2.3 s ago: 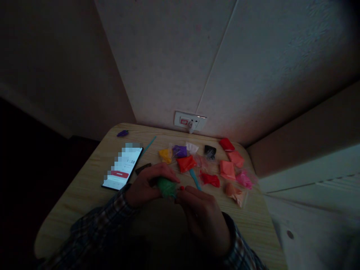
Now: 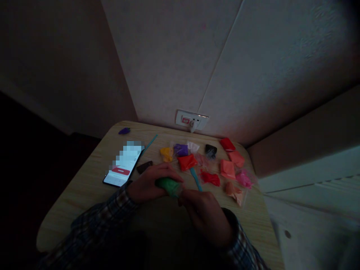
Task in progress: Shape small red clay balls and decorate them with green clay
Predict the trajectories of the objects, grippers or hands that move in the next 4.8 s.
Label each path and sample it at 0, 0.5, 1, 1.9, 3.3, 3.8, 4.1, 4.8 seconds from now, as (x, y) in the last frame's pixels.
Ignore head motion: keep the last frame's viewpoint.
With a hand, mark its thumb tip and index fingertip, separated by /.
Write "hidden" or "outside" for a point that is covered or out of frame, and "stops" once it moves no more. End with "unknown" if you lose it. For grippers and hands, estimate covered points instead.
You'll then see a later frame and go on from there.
bag of green clay: (169, 186) (168, 187) (167, 183) (164, 180) (156, 165) (152, 159) (149, 155) (149, 155)
teal sculpting tool: hidden (180, 197) (184, 194) (185, 193) (211, 174) (211, 175) (210, 172) (194, 176)
left hand: (177, 190)/(182, 184) (178, 192)/(181, 184) (177, 187)/(180, 179) (174, 185)/(179, 175) (162, 168)/(167, 156) (167, 171)/(172, 169) (171, 173)/(172, 176) (169, 170)/(169, 169)
right hand: (184, 200)/(178, 209) (182, 196)/(183, 217) (178, 196)/(176, 196) (181, 193)/(179, 193) (196, 179)/(196, 180) (197, 175)/(195, 178) (199, 174)/(198, 184) (193, 179)/(188, 177)

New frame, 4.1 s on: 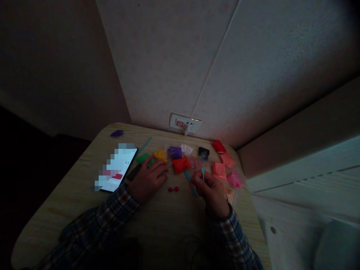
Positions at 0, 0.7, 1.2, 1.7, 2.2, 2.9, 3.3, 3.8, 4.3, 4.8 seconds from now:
teal sculpting tool: (203, 174) (188, 179) (189, 179) (190, 179) (190, 179) (189, 183) (189, 181) (188, 187) (182, 191) (204, 177)
left hand: (165, 177)/(166, 179) (164, 173)/(164, 172) (162, 174)/(156, 168) (165, 181)/(161, 171) (164, 189)/(161, 176) (171, 194)/(166, 180) (169, 189)/(163, 178) (174, 193)/(171, 182) (174, 189)/(172, 180) (180, 196)/(181, 187)
right hand: (193, 176)/(192, 186) (187, 182)/(182, 180) (183, 180)/(181, 179) (186, 178)/(183, 177) (187, 179)/(182, 178) (190, 186)/(181, 182) (187, 181)/(180, 179) (179, 193)/(176, 189) (176, 193)/(175, 192) (194, 179)/(194, 179)

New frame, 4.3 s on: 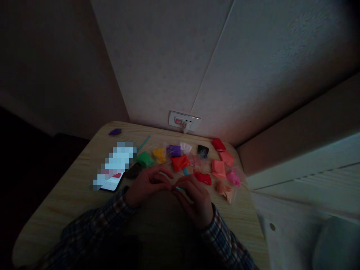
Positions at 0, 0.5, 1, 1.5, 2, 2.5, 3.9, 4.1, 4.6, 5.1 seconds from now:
teal sculpting tool: (180, 189) (202, 176) (203, 178) (198, 187) (200, 190) stops
small red clay ball: hidden hidden (178, 182) (178, 195) (179, 194) (178, 195) (178, 197) stops
left hand: (172, 187)/(170, 178) (179, 194)/(180, 185) (177, 186)/(179, 183) (180, 201)/(178, 193) (180, 198)/(178, 193) (179, 199)/(177, 195) (179, 201)/(177, 196) stops
right hand: (174, 191)/(173, 190) (193, 178)/(192, 177) (192, 179)/(192, 180) (186, 190)/(185, 191) (187, 192)/(186, 193) (183, 195)/(183, 195) (183, 196)/(183, 195) (183, 196)/(183, 197) (182, 196)/(184, 200) (181, 197)/(184, 200)

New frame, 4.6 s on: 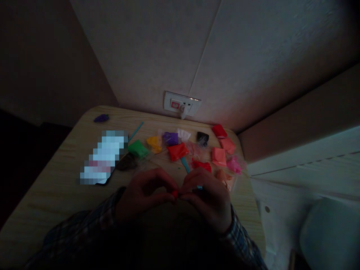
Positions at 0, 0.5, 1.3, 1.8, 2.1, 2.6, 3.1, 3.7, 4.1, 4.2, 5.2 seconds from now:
left hand: (176, 199)/(175, 192) (176, 199)/(175, 192) (176, 197)/(175, 191) (175, 192)/(175, 185) (177, 192)/(175, 189) (179, 194)/(176, 191) (177, 193)/(175, 190) (176, 197)/(174, 190) (177, 196)/(173, 191) (177, 196)/(173, 191) (176, 200)/(174, 191)

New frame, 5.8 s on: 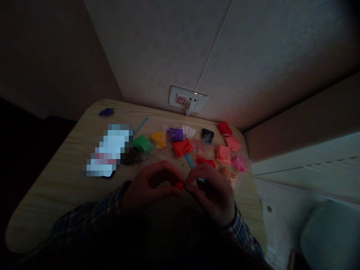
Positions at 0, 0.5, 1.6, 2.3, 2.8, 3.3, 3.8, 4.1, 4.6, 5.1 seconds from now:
teal sculpting tool: (201, 180) (200, 178) (202, 181) (200, 183) (200, 184) (198, 185) stops
left hand: (182, 193)/(180, 183) (183, 194)/(179, 185) (183, 189)/(180, 184) (183, 189)/(179, 185) (183, 188)/(179, 184) (183, 185)/(179, 184) stops

